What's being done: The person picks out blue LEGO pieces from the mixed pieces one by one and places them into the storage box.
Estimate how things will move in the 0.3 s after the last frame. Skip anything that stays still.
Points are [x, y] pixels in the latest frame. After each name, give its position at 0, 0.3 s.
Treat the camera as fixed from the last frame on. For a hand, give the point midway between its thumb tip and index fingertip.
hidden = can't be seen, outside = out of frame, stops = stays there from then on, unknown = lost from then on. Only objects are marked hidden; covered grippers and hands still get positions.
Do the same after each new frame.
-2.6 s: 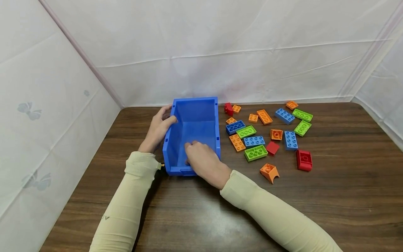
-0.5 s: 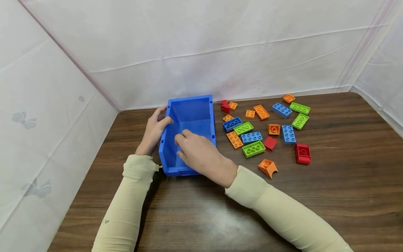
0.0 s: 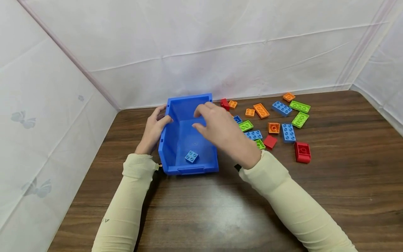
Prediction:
right hand: [189, 123] [205, 111]

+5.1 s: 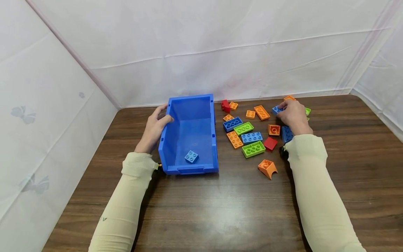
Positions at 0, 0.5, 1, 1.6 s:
light blue 2x4 LEGO piece: [279, 110] [279, 110] [279, 105] [275, 98]
right hand: [275, 110] [275, 110] [274, 105] [272, 97]

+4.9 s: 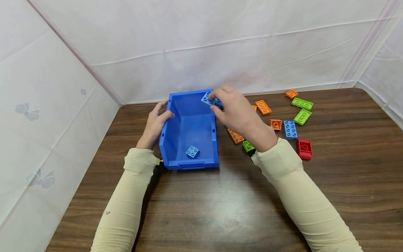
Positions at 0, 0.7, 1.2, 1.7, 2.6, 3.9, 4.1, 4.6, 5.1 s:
light blue 2x4 LEGO piece: [213, 102] [201, 110] [192, 120] [186, 126] [184, 137] hidden hidden hidden hidden
right hand: [206, 103] [194, 114] [186, 124] [181, 130] [181, 141] [185, 147] stops

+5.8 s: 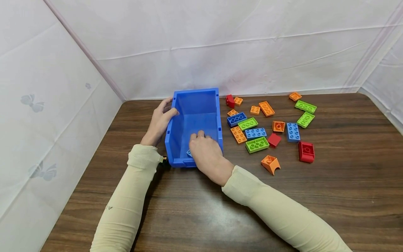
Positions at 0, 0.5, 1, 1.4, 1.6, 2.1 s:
right hand: [188, 147] [188, 146] [187, 146] [183, 143] [184, 138] [198, 124]

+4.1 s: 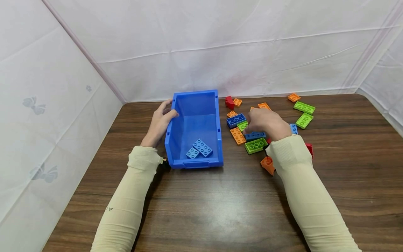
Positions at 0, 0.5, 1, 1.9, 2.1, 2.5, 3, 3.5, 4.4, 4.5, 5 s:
light blue 2x4 LEGO piece: [255, 135] [255, 135] [255, 135] [254, 137] [254, 137] [254, 137] [253, 137] [251, 134] [237, 114] [235, 111] [226, 108]
right hand: [243, 132] [242, 134] [242, 135] [241, 133] [240, 133] [241, 133] [241, 133] [239, 129] [228, 115] [226, 114] [215, 110]

